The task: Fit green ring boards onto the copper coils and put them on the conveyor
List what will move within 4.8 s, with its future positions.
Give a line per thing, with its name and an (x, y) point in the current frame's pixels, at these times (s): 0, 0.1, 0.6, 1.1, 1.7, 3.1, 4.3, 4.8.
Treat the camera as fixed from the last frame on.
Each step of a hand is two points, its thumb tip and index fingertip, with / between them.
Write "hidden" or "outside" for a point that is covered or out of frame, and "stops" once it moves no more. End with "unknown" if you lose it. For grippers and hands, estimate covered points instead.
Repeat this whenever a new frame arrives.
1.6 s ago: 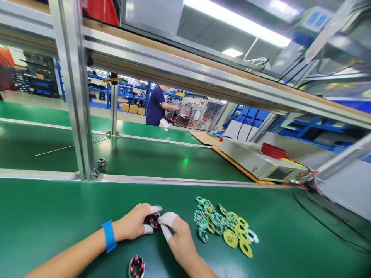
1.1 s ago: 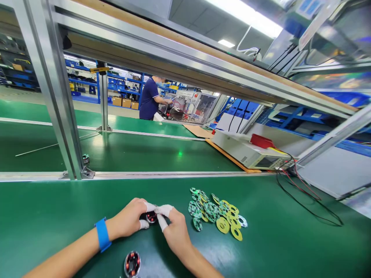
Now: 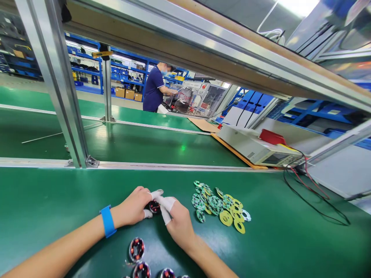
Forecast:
green ring board: hidden hidden hidden (178, 185) (157, 194) (146, 196) (147, 197) (153, 195)
left hand: (151, 214)/(158, 205) (150, 214)/(160, 201) (149, 212)/(160, 199) (143, 197)/(155, 188) (158, 194)/(157, 203) (158, 212)/(149, 206) (155, 213)/(149, 207) (152, 211)/(154, 213)
right hand: (165, 207)/(155, 199) (165, 212)/(152, 210) (175, 197)/(170, 193) (181, 192)/(178, 181) (161, 204)/(161, 190) (156, 209)/(153, 197) (155, 210)/(150, 201) (156, 212)/(152, 198)

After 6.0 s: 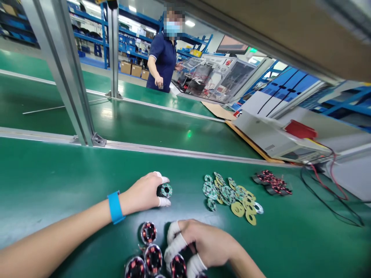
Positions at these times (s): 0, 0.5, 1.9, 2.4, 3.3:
copper coil: (164, 192) (161, 169) (115, 128) (115, 128) hidden
green ring board: (166, 190) (162, 165) (115, 125) (115, 125) hidden
copper coil: (178, 266) (178, 200) (169, 192) stops
green ring board: hidden hidden hidden (197, 177) (185, 194)
left hand: (168, 203)/(170, 182) (158, 165)/(154, 161) (168, 197)/(172, 189) (171, 182)/(176, 178) (170, 185)/(169, 191)
right hand: (182, 276)/(165, 259) (168, 197)/(167, 197) (181, 200)/(173, 192) (202, 179)/(196, 174) (185, 188)/(181, 183)

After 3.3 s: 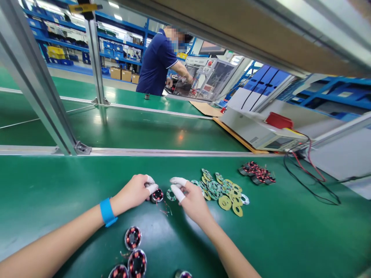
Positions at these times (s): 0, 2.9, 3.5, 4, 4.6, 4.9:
copper coil: (157, 195) (156, 198) (157, 197) (159, 200) (161, 203) (162, 204)
green ring board: (172, 195) (170, 187) (174, 187) (161, 196) stops
left hand: (156, 187)/(155, 193) (156, 191)/(158, 184) (165, 206)/(158, 190) (159, 205)/(153, 199) stops
right hand: (171, 188)/(168, 184) (169, 190)/(171, 188) (171, 191)/(171, 185) (161, 202)/(157, 190) (163, 201)/(158, 187) (162, 204)/(158, 187)

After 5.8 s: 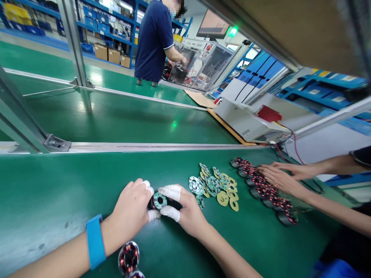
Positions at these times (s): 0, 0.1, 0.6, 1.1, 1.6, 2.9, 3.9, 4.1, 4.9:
left hand: (156, 208)/(149, 202) (156, 208)/(149, 202) (155, 208)/(149, 202) (157, 208)/(148, 201) (154, 203)/(147, 200) (147, 206)/(155, 213) (159, 208)/(151, 205) (156, 211)/(150, 204) (157, 214)/(157, 220)

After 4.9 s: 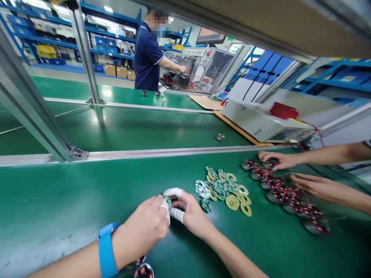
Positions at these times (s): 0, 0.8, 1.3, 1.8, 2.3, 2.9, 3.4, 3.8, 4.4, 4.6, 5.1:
copper coil: (167, 205) (166, 204) (159, 199) (162, 205) (163, 206) (162, 206) (161, 206) (159, 204) (98, 144) stops
green ring board: (168, 202) (166, 201) (160, 196) (164, 204) (164, 204) (162, 205) (161, 204) (160, 203) (97, 141) stops
copper coil: (140, 258) (140, 258) (140, 258) (140, 258) (140, 258) (140, 258) (140, 258) (140, 258) (140, 258) (140, 249) (158, 205)
left hand: (163, 215)/(164, 220) (161, 213)/(164, 217) (165, 200)/(165, 190) (168, 216)/(167, 199) (172, 213)/(167, 201) (168, 210)/(164, 205) (171, 211)/(166, 202) (170, 209)/(165, 195) (132, 169)/(134, 156) (141, 199)/(153, 188) (151, 219)/(164, 190)
right hand: (168, 210)/(165, 198) (171, 211)/(166, 194) (176, 200)/(173, 201) (176, 200)/(170, 201) (169, 200)/(170, 205) (170, 197)/(171, 205) (170, 199)/(170, 204) (180, 196)/(179, 200) (142, 273)/(132, 237) (145, 260)/(138, 241) (159, 215)/(157, 194)

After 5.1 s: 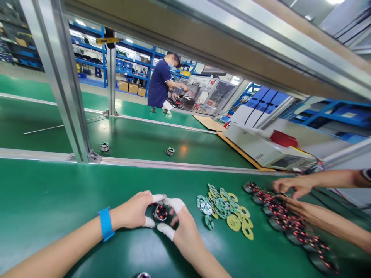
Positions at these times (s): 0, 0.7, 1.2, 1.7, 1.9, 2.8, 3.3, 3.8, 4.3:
green ring board: hidden hidden hidden hidden hidden (172, 205) (174, 212) (167, 209) (160, 212)
left hand: (153, 226)/(167, 199) (157, 228)/(159, 212) (159, 227)/(157, 211) (158, 223)/(155, 208) (158, 227)/(157, 210) (167, 205)/(164, 216) (161, 226)/(155, 213) (160, 224)/(151, 214) (156, 220)/(151, 214)
right hand: (160, 223)/(160, 202) (173, 221)/(165, 220) (169, 218)/(169, 209) (158, 236)/(162, 244) (178, 217)/(174, 217) (173, 208)/(168, 201) (173, 216)/(173, 208) (166, 215)/(163, 205) (161, 216)/(158, 202)

